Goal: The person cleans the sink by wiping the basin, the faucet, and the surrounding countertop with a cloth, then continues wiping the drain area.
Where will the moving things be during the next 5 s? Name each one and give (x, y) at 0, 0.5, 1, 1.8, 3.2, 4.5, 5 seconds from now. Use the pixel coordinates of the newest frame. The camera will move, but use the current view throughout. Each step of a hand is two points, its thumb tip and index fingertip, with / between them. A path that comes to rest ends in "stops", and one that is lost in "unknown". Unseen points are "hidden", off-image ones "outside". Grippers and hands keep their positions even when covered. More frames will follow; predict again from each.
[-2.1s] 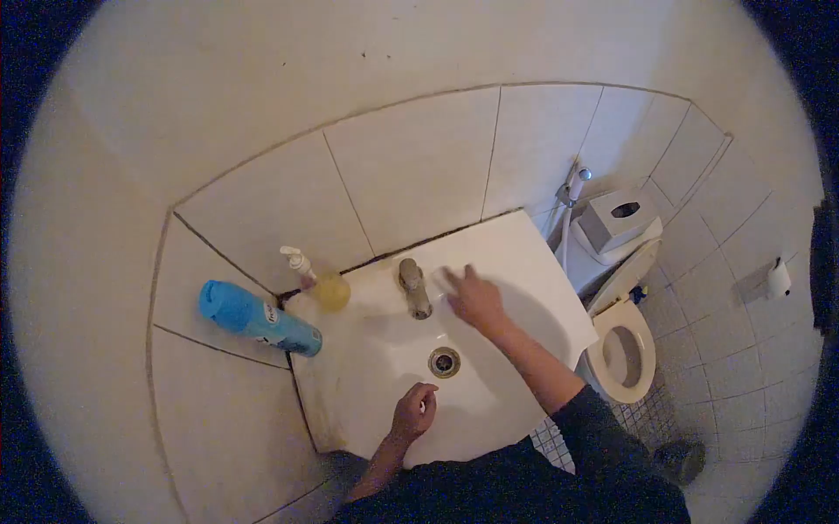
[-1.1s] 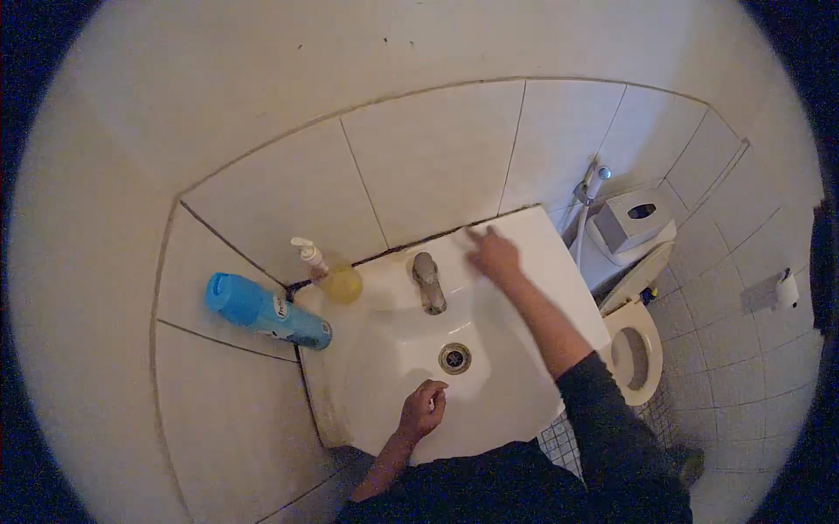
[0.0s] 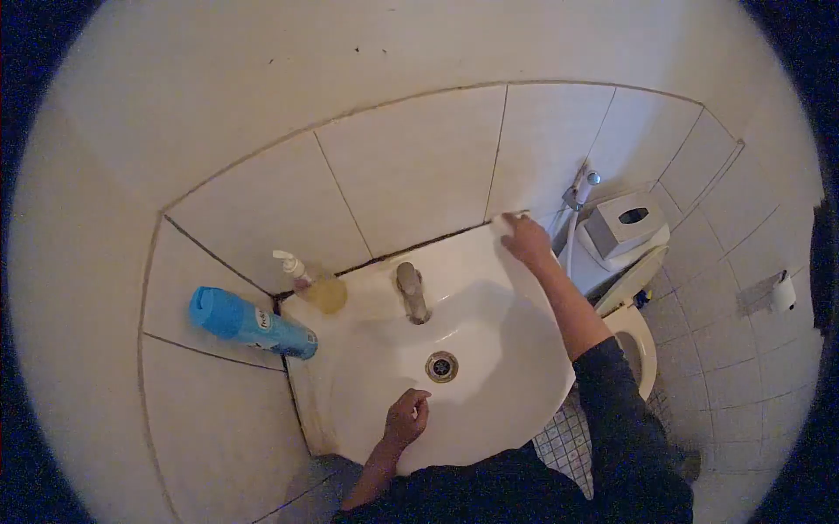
small white scrubbing pad: (505, 227) (513, 227) (540, 230) (535, 224) (535, 242) (534, 306) (560, 312)
left hand: (424, 401)/(427, 393) (422, 400)/(425, 393) (422, 397)/(425, 392) (421, 399)/(425, 393) (434, 406)/(438, 399) (434, 420)/(438, 415) (439, 417)/(443, 412)
right hand: (505, 236)/(507, 215) (510, 240)/(511, 217) (536, 245)/(539, 219) (540, 235)/(538, 211) (543, 249)/(540, 221) (537, 321)/(532, 291) (560, 323)/(561, 293)

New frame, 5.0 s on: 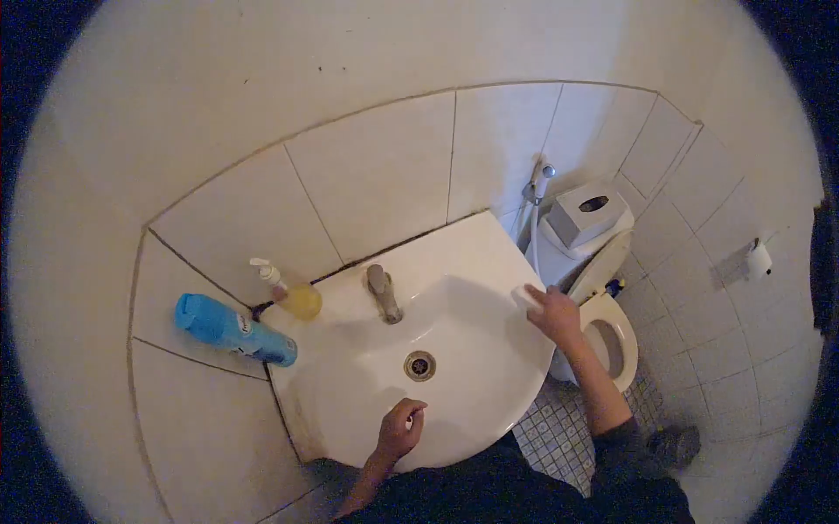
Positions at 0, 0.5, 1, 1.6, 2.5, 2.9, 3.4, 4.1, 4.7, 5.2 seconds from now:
small white scrubbing pad: (527, 299) (501, 253) (481, 265) (502, 232) (485, 221) (517, 257) (503, 226) (515, 249) (520, 248) (537, 263)
left hand: (421, 409)/(424, 404) (435, 401)/(438, 395) (432, 398)/(434, 393) (442, 390)/(443, 384) (472, 377)/(473, 370) (473, 368)/(474, 363) (474, 380)/(475, 375) (481, 379)/(482, 373) (487, 389)/(489, 383) (508, 377)/(510, 373)
right hand: (528, 310)/(526, 281) (501, 269)/(494, 242) (491, 271)/(490, 245) (496, 247)/(496, 222) (490, 231)/(487, 212) (522, 270)/(516, 245) (508, 233)/(499, 211) (522, 258)/(512, 233) (526, 260)/(521, 235) (542, 278)/(541, 254)

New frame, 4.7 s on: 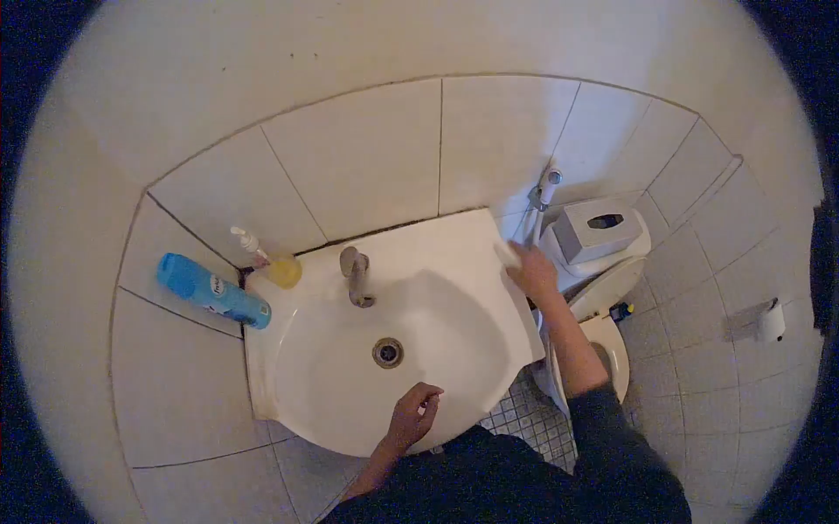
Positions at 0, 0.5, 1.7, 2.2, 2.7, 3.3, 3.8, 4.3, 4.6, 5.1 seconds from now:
small white scrubbing pad: (509, 255) (523, 275) (537, 350) (533, 355) (531, 357) (528, 350) (517, 382) (530, 356) (517, 375) (496, 414)
left hand: (435, 395)/(439, 390) (458, 389)/(463, 385) (465, 387)/(469, 383) (467, 395)/(472, 389) (480, 420)/(474, 388) (472, 402)/(469, 383) (466, 399)/(466, 385) (467, 396)/(468, 382) (461, 393)/(462, 379) (456, 390)/(456, 377)
right hand: (512, 269)/(512, 242) (525, 292)/(531, 266) (541, 366)/(541, 337) (534, 372)/(536, 342) (533, 376)/(533, 347) (527, 374)/(527, 344) (530, 388)/(534, 357) (530, 376)/(533, 348) (517, 401)/(511, 372) (508, 417)/(501, 390)

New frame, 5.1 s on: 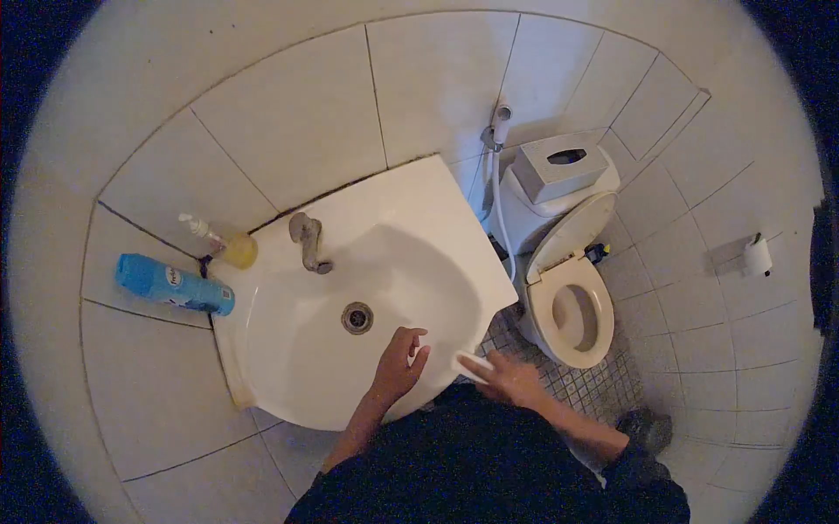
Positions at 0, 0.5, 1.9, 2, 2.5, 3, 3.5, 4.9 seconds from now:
small white scrubbing pad: (473, 367) (494, 324) (465, 272) (475, 296) (463, 348) (470, 310) (449, 262) (510, 295)
left hand: (427, 346)/(424, 332) (431, 344)/(428, 329) (428, 355)/(425, 341) (426, 355)/(423, 340) (414, 349)/(410, 333) (408, 350)/(404, 335) (412, 347)/(407, 333) (417, 343)/(413, 328)
right hand: (487, 369)/(474, 340) (497, 341)/(492, 310) (480, 296)/(469, 264) (483, 315)/(473, 284) (481, 350)/(462, 326) (488, 322)/(464, 301) (466, 277)/(446, 253) (504, 321)/(504, 289)

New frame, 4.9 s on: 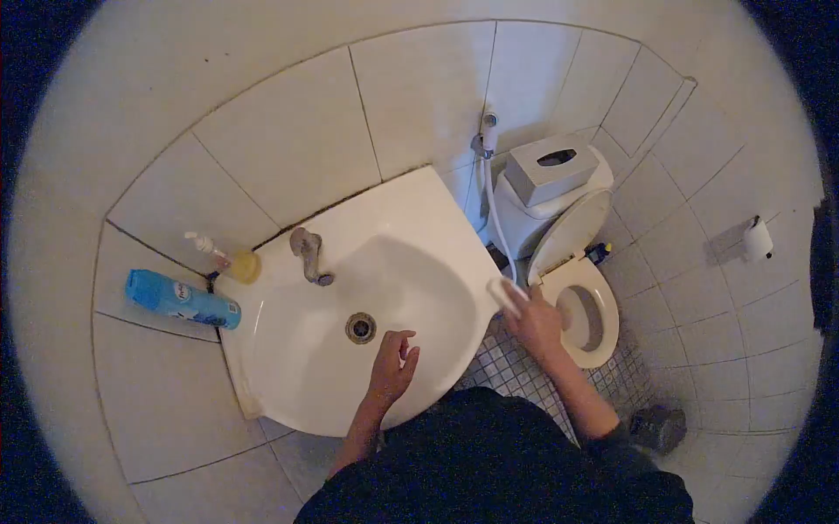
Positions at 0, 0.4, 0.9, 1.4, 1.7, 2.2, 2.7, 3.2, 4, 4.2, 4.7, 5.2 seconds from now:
small white scrubbing pad: (505, 296) (479, 247) (488, 302) (485, 292) (445, 350) (420, 312) (438, 279) (410, 268) (449, 283) (441, 274) (434, 289) (405, 283)
left hand: (417, 347)/(412, 333) (433, 363)/(434, 351) (414, 365)/(414, 355) (391, 391)/(391, 381) (382, 401)/(383, 390) (426, 322)/(407, 301) (438, 281)/(415, 268) (429, 279)/(406, 265) (446, 283)/(429, 264) (447, 278)/(423, 261) (435, 295)/(418, 277) (418, 291)/(396, 281)
right hand: (501, 322)/(498, 290) (483, 260)/(481, 232) (494, 312)/(492, 280) (487, 310)/(487, 277) (441, 369)/(450, 329) (476, 341)/(476, 319) (494, 342)/(491, 330) (500, 341)/(500, 334) (524, 385)/(526, 381) (530, 391)/(534, 391) (530, 389)/(532, 387) (522, 326)/(523, 328)

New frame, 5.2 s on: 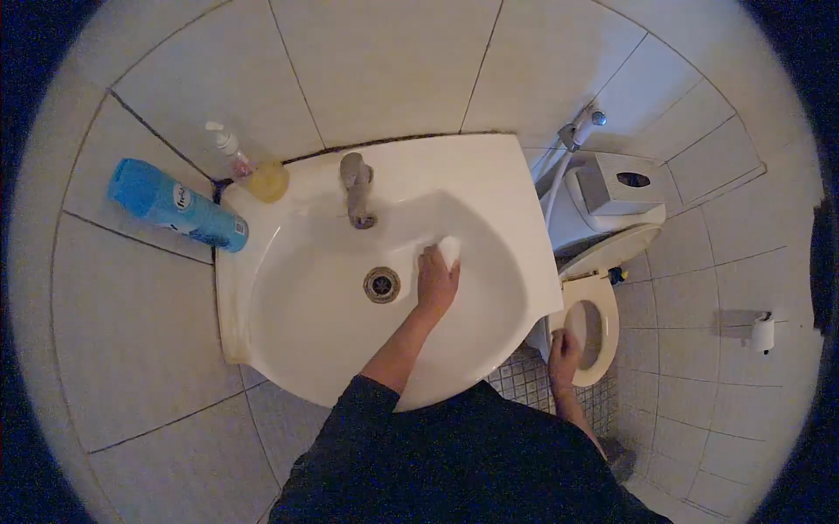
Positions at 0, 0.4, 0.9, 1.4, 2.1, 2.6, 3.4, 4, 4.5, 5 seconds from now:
small white scrubbing pad: (448, 250) (434, 244) (467, 271) (471, 267) (497, 308) (491, 317) (447, 288) (422, 256) (423, 264) (438, 286)
left hand: (459, 264)/(439, 246) (447, 258)/(428, 239) (462, 277)/(449, 254) (478, 286)/(468, 260) (488, 318)/(488, 289) (481, 325)/(488, 296) (451, 298)/(446, 274) (434, 268)/(418, 249) (437, 277)/(425, 254) (436, 276)/(429, 265)
right hand: (553, 334)/(551, 335) (454, 350)/(450, 343) (454, 348)/(452, 337) (456, 349)/(457, 339) (455, 359)/(456, 349) (455, 362)/(453, 352) (457, 359)/(456, 349) (455, 358)/(457, 349) (457, 354)/(456, 348) (455, 322)/(463, 297)

